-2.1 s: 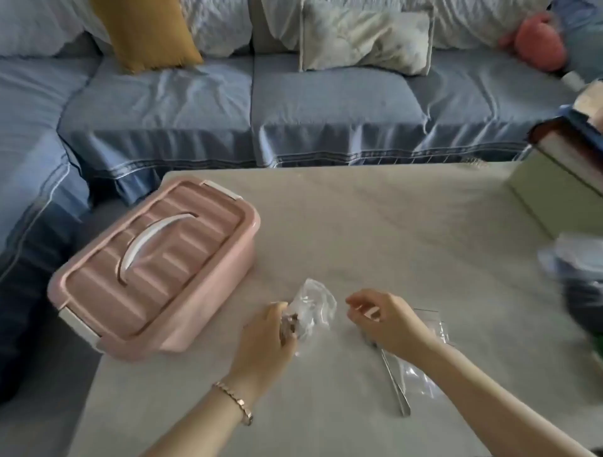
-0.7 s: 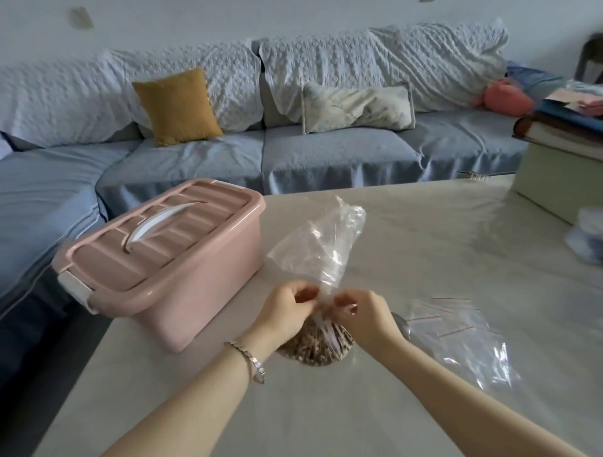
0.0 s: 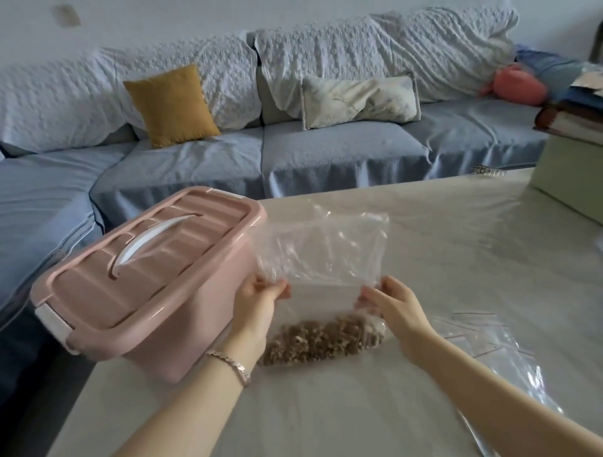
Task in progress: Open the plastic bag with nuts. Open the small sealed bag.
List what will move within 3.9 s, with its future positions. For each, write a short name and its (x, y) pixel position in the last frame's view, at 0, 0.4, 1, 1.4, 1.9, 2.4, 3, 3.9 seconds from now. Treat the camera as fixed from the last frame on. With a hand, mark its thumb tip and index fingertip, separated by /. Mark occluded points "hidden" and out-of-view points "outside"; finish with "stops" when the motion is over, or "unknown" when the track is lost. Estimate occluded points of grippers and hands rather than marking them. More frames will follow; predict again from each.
large clear plastic bag of nuts: (322, 302) (314, 302) (323, 343) (342, 333) (320, 332) (347, 333) (330, 332) (342, 335)
small clear zip bag with red line: hidden hidden hidden hidden (293, 339) (340, 302) (360, 344) (463, 331)
left hand: (284, 283)/(273, 284) (267, 252)/(250, 195) (281, 316)/(280, 327) (291, 319)/(298, 306) (282, 301)/(293, 290) (296, 319)/(314, 314) (287, 330)/(298, 332) (323, 340)/(327, 319)
right hand: (362, 289)/(366, 293) (348, 238)/(369, 182) (376, 303)/(347, 323) (377, 342)/(385, 307) (334, 315)/(312, 302) (371, 371)/(352, 284) (359, 327)/(325, 319) (383, 330)/(370, 313)

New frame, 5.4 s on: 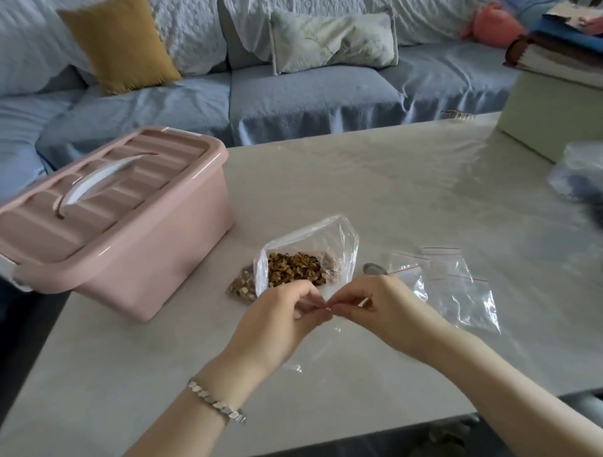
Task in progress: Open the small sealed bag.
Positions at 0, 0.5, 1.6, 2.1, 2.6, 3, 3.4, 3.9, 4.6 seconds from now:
small clear zip bag with red line: (316, 335) (304, 287) (333, 320) (335, 319) (329, 309) (327, 314) (332, 311) (329, 318) (329, 340)
left hand: (337, 309)/(330, 307) (329, 288)/(318, 315) (332, 309)/(342, 332) (332, 316)/(340, 335) (320, 311)/(328, 341) (325, 313)/(325, 306) (330, 313)/(345, 328) (318, 327)/(304, 350) (350, 342)/(344, 305)
right hand: (326, 304)/(318, 305) (317, 298)/(316, 311) (334, 329)/(333, 336) (337, 321)/(341, 332) (336, 309)/(341, 323) (325, 326)/(339, 310) (324, 333)/(353, 314) (344, 318)/(344, 312) (330, 322)/(313, 333)

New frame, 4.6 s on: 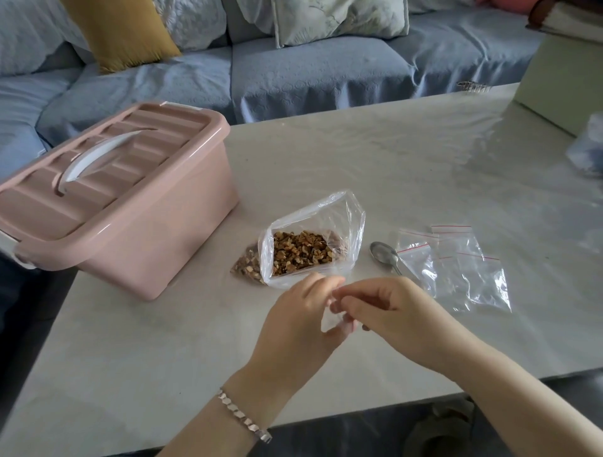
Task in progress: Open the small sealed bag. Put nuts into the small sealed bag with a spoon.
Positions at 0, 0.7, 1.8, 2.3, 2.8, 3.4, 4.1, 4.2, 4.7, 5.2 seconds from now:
metal spoon: (394, 266) (405, 281) (326, 236) (314, 253) (346, 241) (350, 212) (306, 193) (306, 188) (342, 226) (320, 261)
small clear zip bag with red line: (337, 316) (295, 299) (277, 284) (272, 280) (294, 244) (299, 253) (292, 249) (293, 247) (258, 272) (275, 280)
left hand: (359, 317)/(352, 281) (323, 303)/(299, 278) (297, 288)/(281, 272) (292, 286)/(277, 269) (322, 247)/(297, 224) (324, 255)/(299, 232) (314, 243)/(289, 240) (313, 240)/(288, 239) (280, 262)/(258, 261) (293, 270)/(273, 264)
right hand: (338, 298)/(321, 309) (418, 303)/(431, 308) (354, 231)/(368, 250) (334, 253)/(331, 262) (373, 239)/(369, 246) (377, 199)/(375, 211) (322, 173)/(328, 194) (321, 167)/(330, 190) (370, 215)/(363, 229) (345, 258)/(335, 267)

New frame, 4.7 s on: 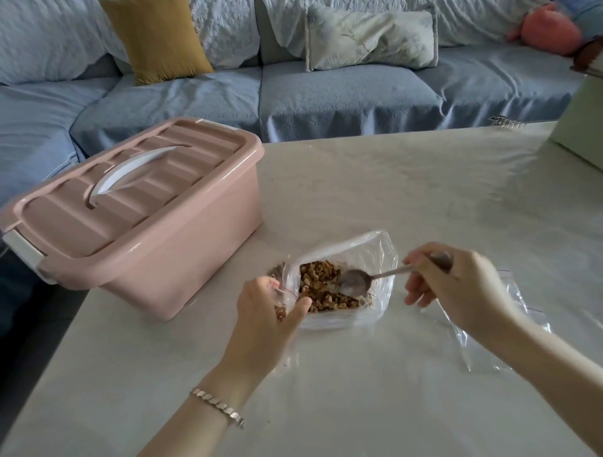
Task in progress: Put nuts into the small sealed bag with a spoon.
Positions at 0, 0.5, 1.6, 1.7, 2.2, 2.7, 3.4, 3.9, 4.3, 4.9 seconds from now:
metal spoon: (391, 273) (359, 306) (432, 244) (419, 247) (384, 234) (404, 227) (359, 304) (385, 299) (423, 242) (405, 232)
small clear zip bag with red line: (284, 306) (299, 316) (339, 280) (342, 283) (336, 286) (304, 287) (304, 320) (287, 310) (321, 285) (352, 287)
left hand: (309, 298)/(283, 293) (320, 306)/(299, 297) (362, 278)/(336, 258) (366, 281)/(340, 260) (358, 283)/(335, 268) (338, 286)/(305, 266) (325, 314)/(301, 300) (311, 308)/(285, 291) (349, 282)/(319, 266) (374, 283)/(345, 266)
right hand: (413, 257)/(405, 273) (378, 298)/(367, 308) (472, 220)/(458, 235) (455, 215)/(444, 234) (393, 201)/(395, 237) (440, 188)/(424, 214) (381, 293)/(369, 304) (413, 288)/(401, 295) (468, 216)/(450, 234) (416, 190)/(411, 225)

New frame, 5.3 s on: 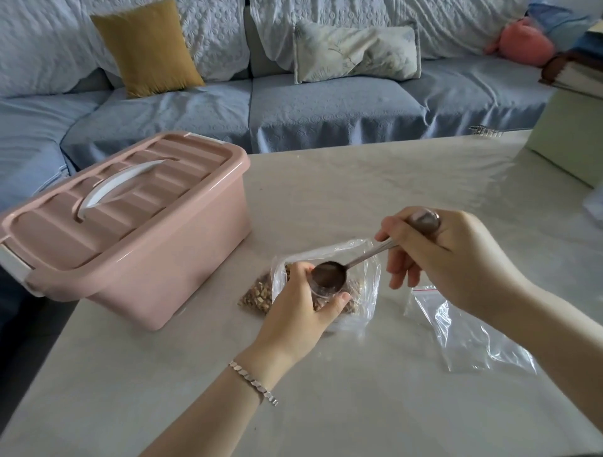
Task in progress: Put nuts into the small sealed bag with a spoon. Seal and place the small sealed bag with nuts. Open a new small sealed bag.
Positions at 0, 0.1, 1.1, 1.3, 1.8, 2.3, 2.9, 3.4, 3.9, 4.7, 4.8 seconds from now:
large clear plastic bag of nuts: (344, 287) (344, 287) (344, 287) (344, 287) (322, 292) (321, 292) (318, 284) stops
metal spoon: (372, 252) (386, 239) (350, 305) (346, 314) stops
small clear zip bag with red line: (323, 298) (316, 295) (338, 306) (346, 303) (397, 245) stops
small clear zip bag with red line: (435, 316) (435, 316) (435, 316) (435, 316) (435, 316) (444, 301) (461, 281) (382, 328) (351, 327) (365, 349) (363, 346)
left hand: (347, 293)/(322, 274) (341, 292)/(314, 276) (366, 307)/(340, 289) (375, 308)/(349, 281) (294, 305)/(276, 268) (286, 307)/(279, 271) (341, 295)/(321, 253) (358, 313)/(356, 325) (360, 313)/(352, 340) (354, 345)/(337, 367) (349, 343)/(336, 358)
right hand: (384, 217)/(380, 248) (410, 202)/(399, 228) (340, 311)/(340, 308) (352, 301)/(356, 315) (409, 232)/(409, 230) (425, 286)/(412, 273) (415, 287)/(422, 276) (374, 332)/(367, 324) (341, 339)/(356, 330) (347, 341)/(359, 356) (344, 341)/(356, 356)

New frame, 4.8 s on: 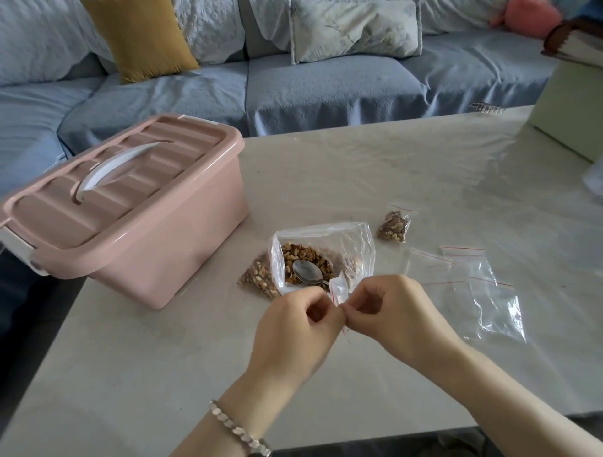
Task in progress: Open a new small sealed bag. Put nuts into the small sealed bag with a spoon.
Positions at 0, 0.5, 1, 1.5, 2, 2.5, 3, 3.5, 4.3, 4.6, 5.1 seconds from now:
metal spoon: (323, 281) (323, 281) (323, 281) (323, 281) (323, 281) (341, 291) (331, 263) (336, 253) (337, 283) (367, 254) (382, 233)
small clear zip bag with red line: (340, 297) (337, 318) (328, 326) (321, 317) (316, 328) (248, 318) (227, 316) (239, 308) (242, 295) (237, 253) (289, 260)
left hand: (340, 311)/(328, 327) (364, 337)/(352, 299) (371, 342)/(353, 283) (343, 330)/(334, 280) (344, 342)/(336, 316) (298, 314)/(277, 301) (295, 322)/(268, 298) (289, 304)/(267, 292) (293, 302)/(271, 282) (324, 263)/(301, 248) (337, 267)/(312, 249)
right hand: (336, 311)/(348, 324) (353, 314)/(361, 312) (350, 320)/(334, 330) (323, 324)/(314, 306) (313, 335)/(310, 326) (362, 314)/(367, 303) (350, 246)/(344, 250) (356, 264)/(344, 254) (371, 275)/(354, 282) (412, 236)/(391, 248) (429, 187)/(406, 213)

